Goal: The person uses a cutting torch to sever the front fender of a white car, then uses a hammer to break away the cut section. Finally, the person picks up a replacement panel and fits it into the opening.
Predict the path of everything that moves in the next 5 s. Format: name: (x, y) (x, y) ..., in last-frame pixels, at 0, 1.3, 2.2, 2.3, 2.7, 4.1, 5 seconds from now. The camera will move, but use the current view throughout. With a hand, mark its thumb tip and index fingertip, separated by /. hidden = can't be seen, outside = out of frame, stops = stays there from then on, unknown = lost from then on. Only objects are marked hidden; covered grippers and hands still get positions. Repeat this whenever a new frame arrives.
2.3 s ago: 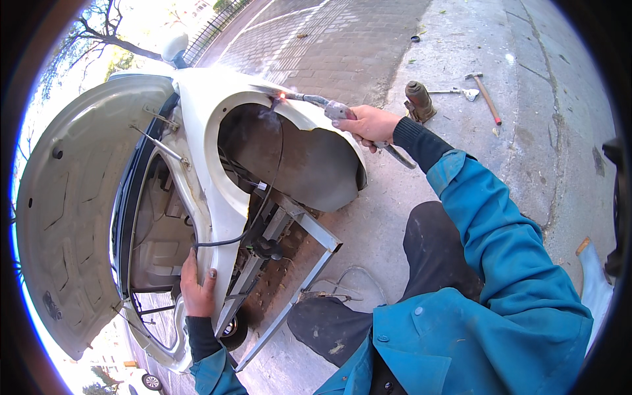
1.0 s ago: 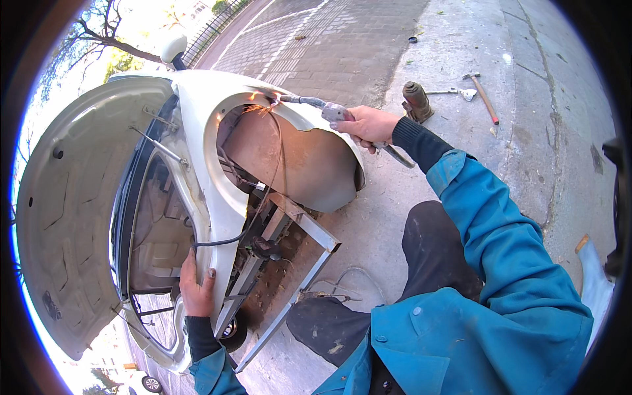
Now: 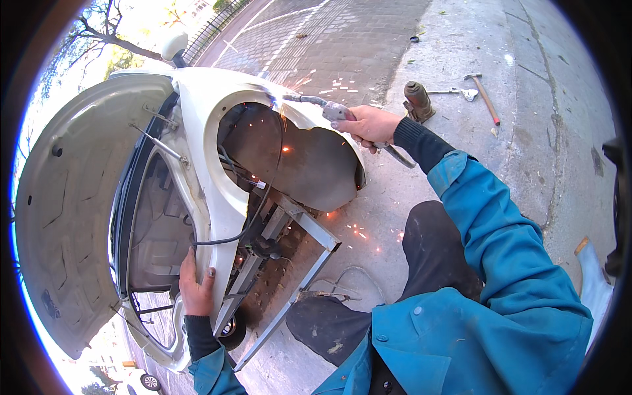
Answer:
welding torch with worn red handle: (336, 112) (336, 112) (336, 111) (336, 111) (336, 111) (338, 112) (347, 177)
right hand: (333, 125)/(346, 136) (334, 125)/(346, 137) (333, 123)/(345, 135) (334, 123)/(346, 134) (334, 124)/(346, 135) (336, 124)/(346, 134) (355, 192)/(337, 178)

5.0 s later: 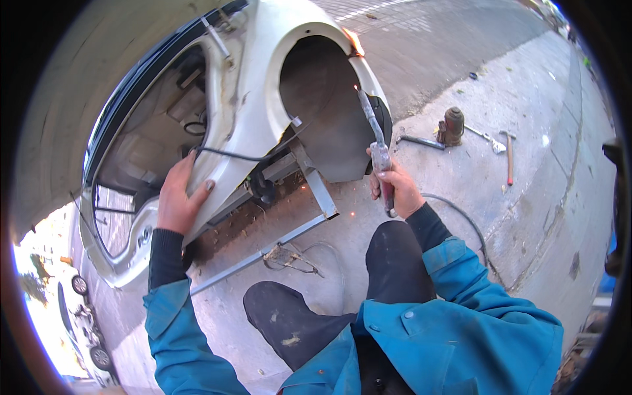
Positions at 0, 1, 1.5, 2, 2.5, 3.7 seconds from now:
welding torch with worn red handle: (380, 156) (349, 148) (349, 157) (355, 155) (336, 158) (326, 139)
left hand: (210, 183)/(191, 153) (224, 181)/(215, 151) (221, 222)/(220, 194) (224, 239)/(223, 209) (215, 242)/(215, 209) (175, 200)/(169, 189)
right hand: (382, 173)/(368, 153) (345, 161)/(353, 168) (348, 135)/(336, 143) (343, 133)/(344, 137) (324, 160)/(331, 155) (329, 147)/(332, 162)

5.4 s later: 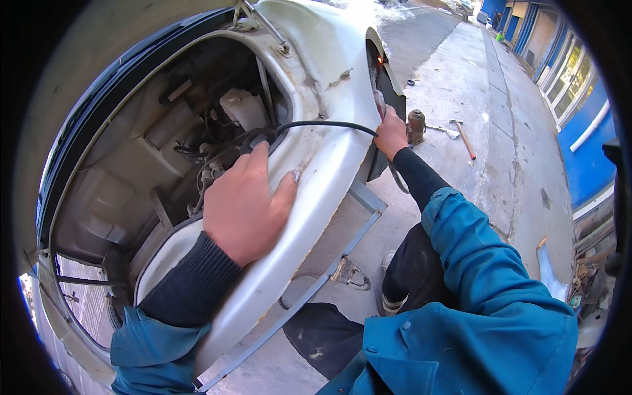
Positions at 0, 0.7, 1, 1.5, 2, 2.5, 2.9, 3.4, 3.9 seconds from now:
welding torch with worn red handle: (379, 101) (385, 107) (385, 94) (387, 92) (383, 94) (428, 78) (424, 74) (413, 76) (410, 76)
right hand: (371, 107)/(382, 110) (375, 109)/(381, 110) (374, 105)/(382, 111) (379, 98)/(379, 108) (380, 103)/(379, 116) (415, 75)/(412, 92) (415, 70)/(412, 89) (417, 70)/(412, 87) (407, 75)/(404, 92)

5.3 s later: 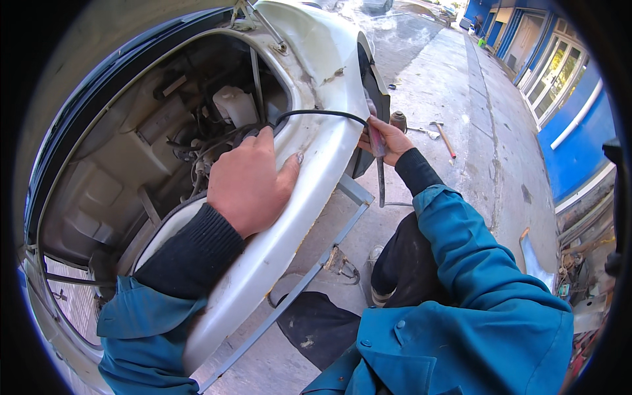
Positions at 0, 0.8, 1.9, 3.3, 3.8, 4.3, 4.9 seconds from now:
welding torch with worn red handle: (374, 130) (379, 106) (370, 103) (370, 103) (370, 103) (370, 103) hidden
right hand: (373, 112)/(364, 122) (383, 111)/(372, 113) (362, 111)/(369, 110) (357, 116)/(367, 108) (357, 115)/(366, 108) (358, 117)/(367, 109) (352, 115)/(367, 105)

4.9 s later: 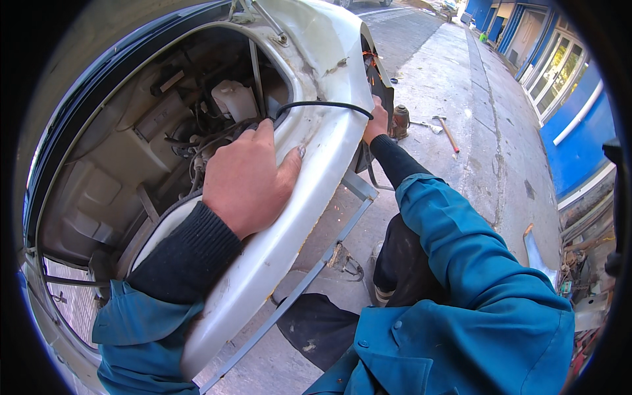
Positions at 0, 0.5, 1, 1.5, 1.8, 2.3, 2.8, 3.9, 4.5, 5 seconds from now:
right hand: (355, 108)/(369, 99) (347, 108)/(367, 98) (346, 107)/(365, 99) (345, 104)/(365, 99) (345, 105)/(365, 99) (346, 103)/(363, 100) (344, 103)/(365, 101) (345, 103)/(364, 99) (345, 102)/(363, 99) (364, 99)/(356, 103)

